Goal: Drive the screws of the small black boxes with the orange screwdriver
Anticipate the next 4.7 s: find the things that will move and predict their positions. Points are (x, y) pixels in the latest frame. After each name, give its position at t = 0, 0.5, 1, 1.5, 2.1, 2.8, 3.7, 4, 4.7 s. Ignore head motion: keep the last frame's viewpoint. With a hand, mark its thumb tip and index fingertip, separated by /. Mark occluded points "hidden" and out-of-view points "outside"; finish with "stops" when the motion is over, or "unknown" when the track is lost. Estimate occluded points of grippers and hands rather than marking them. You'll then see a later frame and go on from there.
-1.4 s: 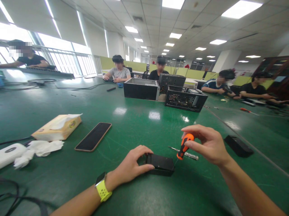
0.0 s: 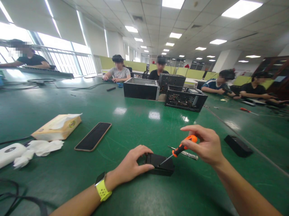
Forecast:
orange and black screwdriver: (179, 151) (181, 154) (182, 154) (181, 154) (178, 147) (185, 135) (182, 138) stops
clear tester screwdriver: (186, 154) (186, 154) (186, 154) (186, 154) (186, 154) (186, 154) (186, 156) (188, 166) (183, 168)
right hand: (180, 140)/(181, 132) (180, 145)/(180, 135) (182, 145)/(181, 137) (183, 145)/(181, 137) (186, 144)/(181, 135) (193, 135)/(190, 132) (192, 159)/(192, 160) (194, 169)/(193, 169) (187, 175)/(187, 175)

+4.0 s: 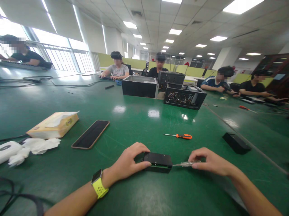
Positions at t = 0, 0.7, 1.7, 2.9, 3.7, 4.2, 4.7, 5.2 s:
orange and black screwdriver: (180, 136) (180, 136) (180, 136) (180, 136) (180, 136) (180, 136) (177, 131) hidden
small black box: (158, 161) (158, 162) (166, 160) (208, 132) stops
small black box: (237, 143) (237, 143) (237, 143) (223, 152) (152, 150) (153, 159) stops
clear tester screwdriver: (186, 164) (180, 166) (181, 163) (234, 154) (191, 141) (191, 139) (193, 140) (193, 140)
left hand: (151, 164)/(150, 154) (150, 166)/(151, 154) (149, 163)/(150, 143) (148, 161)/(150, 153) (149, 159)/(145, 134) (152, 163)/(151, 148) (151, 163)/(151, 153) (153, 168)/(152, 155)
right hand: (192, 166)/(191, 166) (185, 172)/(185, 172) (177, 166)/(172, 156) (225, 145)/(226, 143) (192, 142)/(191, 136) (187, 135)/(187, 128) (180, 131)/(180, 131) (193, 136)/(190, 134)

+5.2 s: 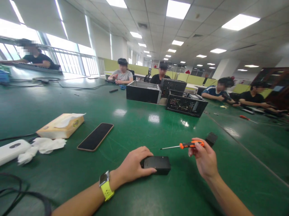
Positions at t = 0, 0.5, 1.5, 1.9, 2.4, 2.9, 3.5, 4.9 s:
orange and black screwdriver: (186, 145) (191, 154) (193, 157) (194, 161) (194, 164) (188, 157) (181, 150) (179, 157)
small black box: (157, 165) (160, 173) stops
left hand: (156, 173)/(155, 160) (158, 182)/(158, 166) (160, 181)/(160, 164) (159, 181)/(159, 165) (159, 181)/(159, 165) (160, 182)/(159, 165) (160, 183)/(159, 165) (159, 180)/(159, 163)
right hand: (195, 143)/(192, 141) (199, 147)/(197, 143) (201, 150)/(206, 158) (204, 157)/(208, 161) (202, 162)/(203, 157) (190, 156)/(194, 154) (184, 146)/(188, 146) (184, 154)/(182, 149)

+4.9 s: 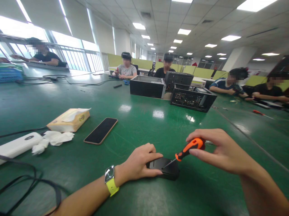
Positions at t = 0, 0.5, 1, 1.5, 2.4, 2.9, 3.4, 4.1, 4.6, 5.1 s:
orange and black screwdriver: (184, 153) (185, 154) (183, 159) (184, 161) (196, 151) stops
clear tester screwdriver: (203, 142) (203, 142) (203, 142) (203, 142) (203, 142) (202, 141) (203, 141) (204, 163) (196, 168) (196, 168)
right hand: (190, 150)/(188, 145) (191, 152)/(189, 147) (189, 161)/(195, 156) (192, 156)/(187, 150) (199, 140)/(202, 148) (201, 143)/(202, 150) (205, 143)/(204, 140) (210, 165)/(211, 165) (202, 171)/(205, 170) (202, 170)/(204, 170)

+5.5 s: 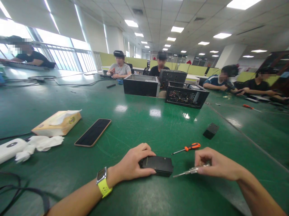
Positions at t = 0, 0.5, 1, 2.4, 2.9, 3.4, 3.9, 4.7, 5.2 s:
small black box: (210, 131) (210, 131) (210, 131) (210, 131) (210, 131) (212, 129) (171, 138) (152, 163) (154, 162)
small black box: (158, 166) (158, 166) (158, 165) (211, 128) (237, 142) stops
clear tester screwdriver: (191, 172) (186, 168) (178, 169) (188, 164) (188, 164) (188, 164) (188, 164) (188, 164) (187, 158)
left hand: (155, 174)/(157, 158) (156, 174)/(157, 158) (156, 173)/(157, 158) (148, 154)/(150, 141) (147, 153)/(151, 142) (148, 154)/(153, 144) (149, 157)/(151, 137) (152, 169)/(152, 155) (152, 169)/(152, 155)
right hand: (194, 169)/(198, 169) (190, 169)/(193, 169) (181, 175)/(186, 174) (213, 132)/(220, 131) (232, 137)/(243, 139) (204, 128)/(217, 127) (179, 148)/(176, 134) (191, 149)/(189, 143) (189, 163)/(193, 164)

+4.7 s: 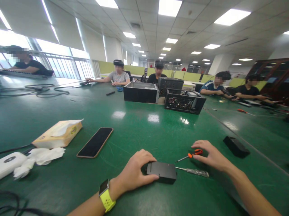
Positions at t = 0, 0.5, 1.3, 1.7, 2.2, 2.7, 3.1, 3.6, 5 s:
orange and black screwdriver: (192, 155) (192, 155) (192, 155) (192, 155) (193, 150) (192, 149) (188, 139) (180, 143) (183, 150)
clear tester screwdriver: (194, 172) (194, 165) (189, 167) (191, 171) (196, 173) stops
right hand: (195, 156)/(192, 150) (195, 171)/(198, 172) (190, 172)/(191, 173) (192, 168)/(189, 166) (193, 153)/(192, 152) (197, 144)/(197, 140) (187, 128)/(186, 123) (179, 135)/(178, 130) (188, 146)/(183, 137)

